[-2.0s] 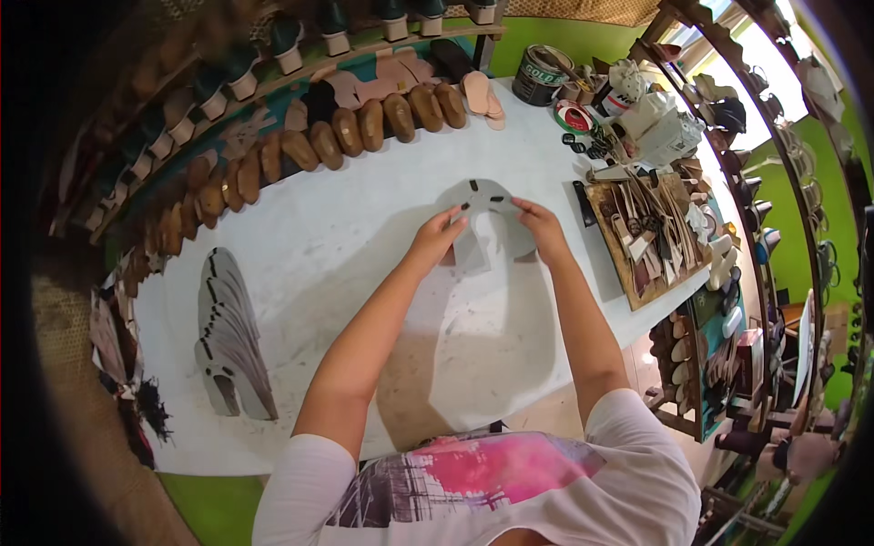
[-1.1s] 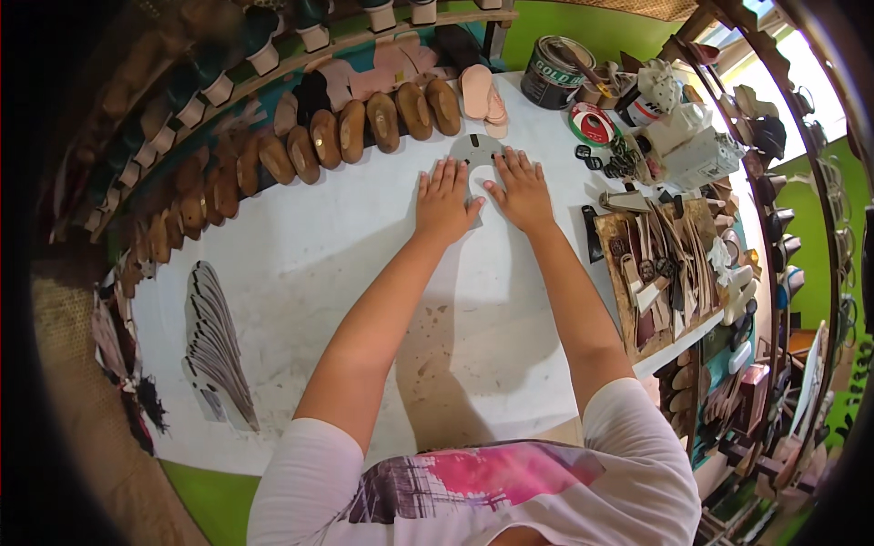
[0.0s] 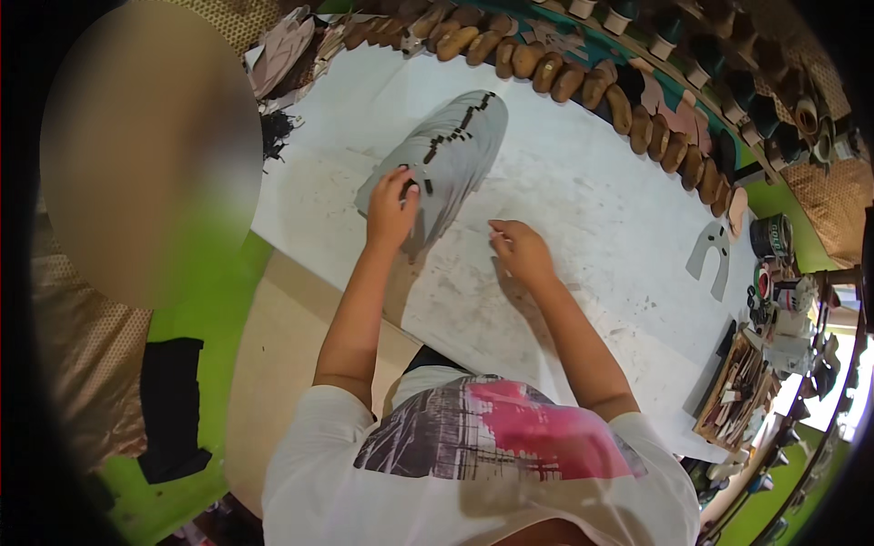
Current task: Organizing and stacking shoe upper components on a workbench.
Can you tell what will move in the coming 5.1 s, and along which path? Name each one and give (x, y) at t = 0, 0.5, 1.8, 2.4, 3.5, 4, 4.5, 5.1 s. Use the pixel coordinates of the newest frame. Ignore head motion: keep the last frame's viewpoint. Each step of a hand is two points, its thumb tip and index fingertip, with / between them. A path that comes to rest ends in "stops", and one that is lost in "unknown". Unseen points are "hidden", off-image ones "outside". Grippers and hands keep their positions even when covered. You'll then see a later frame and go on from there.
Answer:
gray U-shaped shoe upper: (414, 182) (415, 176) (548, 224) (667, 228) (679, 201) stops
left hand: (418, 188)/(417, 176) (387, 190)/(379, 169) (510, 224)/(510, 205) (637, 218)/(634, 212) (654, 216)/(660, 199) (584, 258)/(588, 234) (395, 183)/(386, 163) (389, 179)/(384, 171)
right hand: (497, 235)/(496, 222) (436, 222)/(451, 203) (571, 245)/(569, 236) (673, 258)/(682, 244) (654, 227)/(670, 211) (624, 239)/(640, 222) (443, 212)/(452, 211) (434, 204)/(454, 197)

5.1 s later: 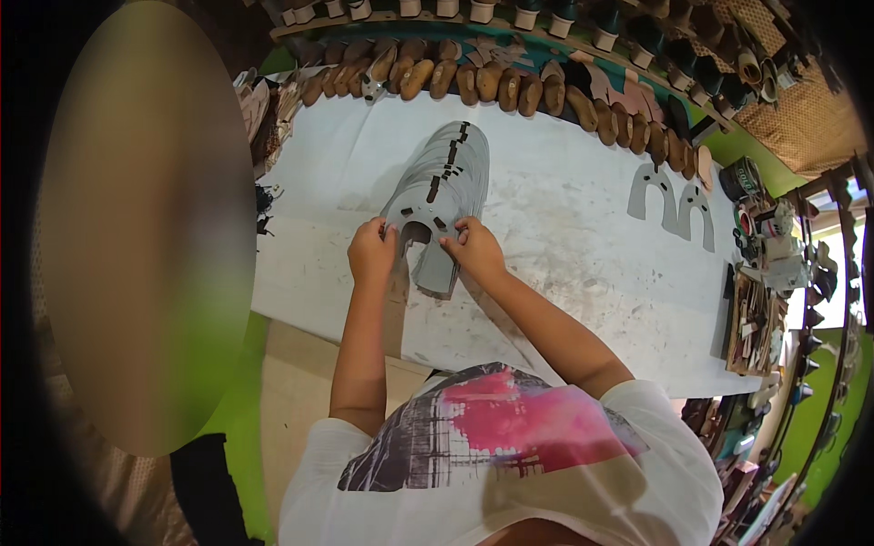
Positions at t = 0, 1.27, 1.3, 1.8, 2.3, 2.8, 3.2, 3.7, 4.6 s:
gray U-shaped shoe upper: (423, 216) (605, 174) (605, 170) (606, 160) stops
left hand: (392, 228)/(384, 222) (570, 177)/(565, 169) (571, 174)/(567, 165) (577, 172)/(569, 160) (591, 181)/(584, 158) (588, 180)/(584, 158) (590, 183)/(586, 157) (590, 182)/(584, 158) (558, 267)/(560, 236)
right hand: (443, 242)/(459, 231) (614, 201)/(617, 193) (614, 197)/(617, 189) (611, 185)/(617, 173) (599, 184)/(610, 169) (587, 161)/(600, 151) (593, 155)/(606, 143) (596, 172)/(610, 157) (583, 261)/(604, 240)

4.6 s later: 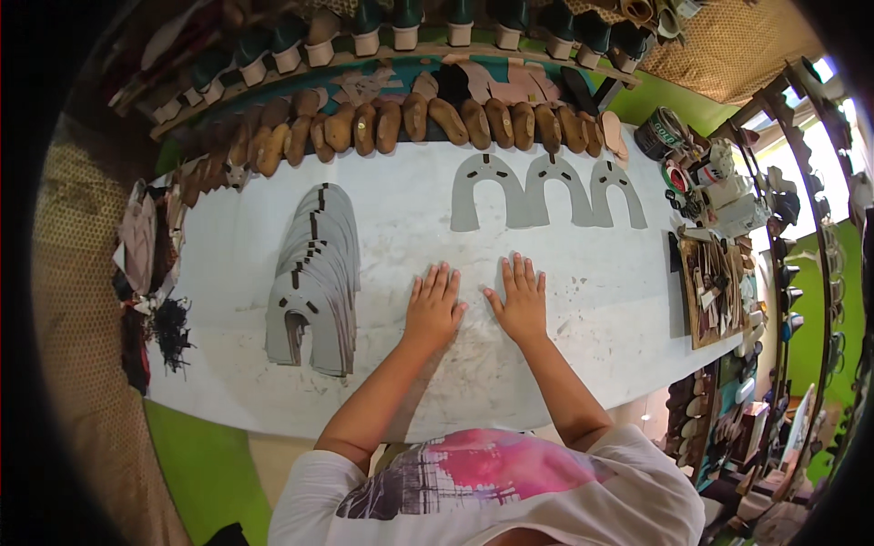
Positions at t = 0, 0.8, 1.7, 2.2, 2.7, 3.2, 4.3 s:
gray U-shaped shoe upper: (295, 300) (296, 300) (309, 284) (414, 192) (418, 173) (412, 172) (411, 174)
left hand: (463, 306)/(456, 273) (295, 312)/(280, 301) (286, 297)/(282, 292) (384, 196)/(381, 197) (393, 177)/(391, 176) (384, 182)/(382, 176) (412, 220)/(398, 191)
right hand: (489, 291)/(508, 260) (356, 325)/(353, 296) (348, 295)/(347, 290) (451, 210)/(447, 199) (452, 189)/(451, 177) (448, 193)/(447, 178) (440, 253)/(450, 227)

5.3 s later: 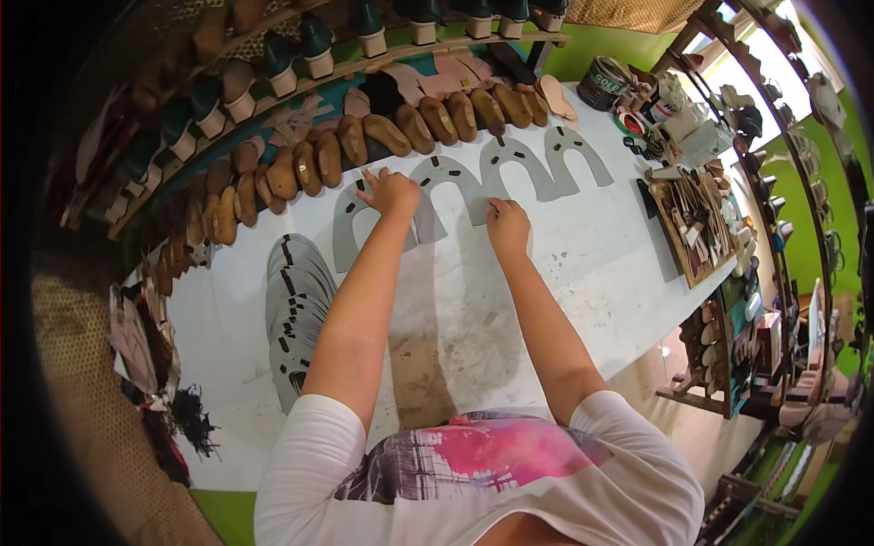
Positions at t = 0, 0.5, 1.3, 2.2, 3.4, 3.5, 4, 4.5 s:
left hand: (411, 183)/(402, 182) (425, 204)/(411, 184) (450, 251)/(440, 221) (456, 324)/(449, 296) unknown
right hand: (491, 211)/(492, 202) (492, 216)/(493, 206) (469, 242)/(476, 216) (479, 223)/(489, 199) (600, 170)/(605, 173) (599, 168)/(603, 170) (563, 180)/(570, 173) (516, 207)/(525, 176)

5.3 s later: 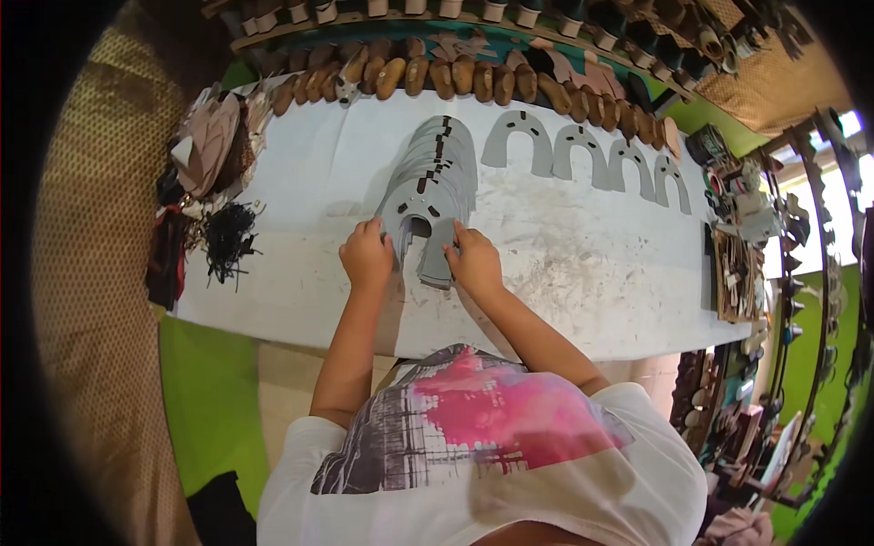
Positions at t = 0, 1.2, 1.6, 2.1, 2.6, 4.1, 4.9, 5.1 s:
gray U-shaped shoe upper: (418, 206) (523, 153) stops
gray U-shaped shoe upper: hidden (406, 218) (406, 218) (406, 218) (416, 208) (459, 211) (513, 188) (516, 189)
left hand: (386, 237)/(378, 221) (500, 160)/(494, 153) (483, 170)/(481, 164) (506, 194)/(501, 174) (408, 205)/(396, 185) (453, 213)/(445, 213) (500, 181)/(493, 172) (501, 184)/(496, 172)
right hand: (447, 249)/(457, 222) (543, 179)/(543, 169) (545, 182)/(546, 170) (528, 195)/(532, 182) (454, 248)/(454, 233) (498, 222)/(492, 214) (537, 197)/(542, 188) (537, 200)/(544, 185)

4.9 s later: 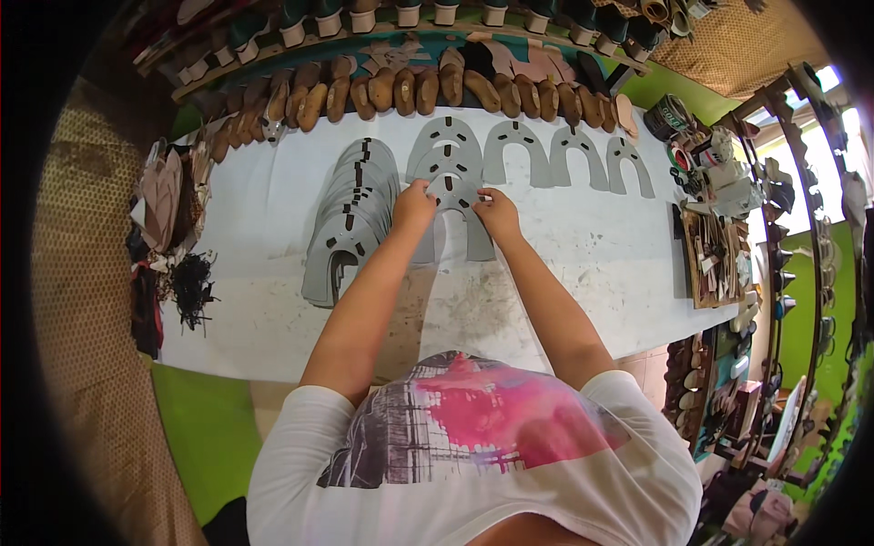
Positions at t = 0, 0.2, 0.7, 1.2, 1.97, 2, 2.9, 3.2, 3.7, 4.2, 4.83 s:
gray U-shaped shoe upper: (345, 242) (345, 242) (345, 242) (345, 242) (351, 237) (351, 237) (351, 238) (351, 240) (381, 233) (454, 239) (450, 239)
left hand: (433, 195)/(426, 185) (433, 198)/(427, 186) (451, 229)/(440, 200) (408, 255)/(398, 228) (325, 255)/(316, 239) (326, 255)/(317, 238) (323, 253)/(317, 249) (321, 256)/(316, 255) (347, 258)/(343, 251) (423, 258)/(422, 243) (415, 260)/(414, 243)
right hand: (473, 206)/(479, 194) (474, 209)/(480, 191) (455, 238)/(466, 206) (431, 262)/(435, 235) (383, 272)/(384, 249) (382, 270)/(384, 248) (380, 256)/(388, 248) (380, 258)/(388, 250) (416, 250)/(417, 245) (484, 245)/(487, 242) (486, 261)/(487, 246)

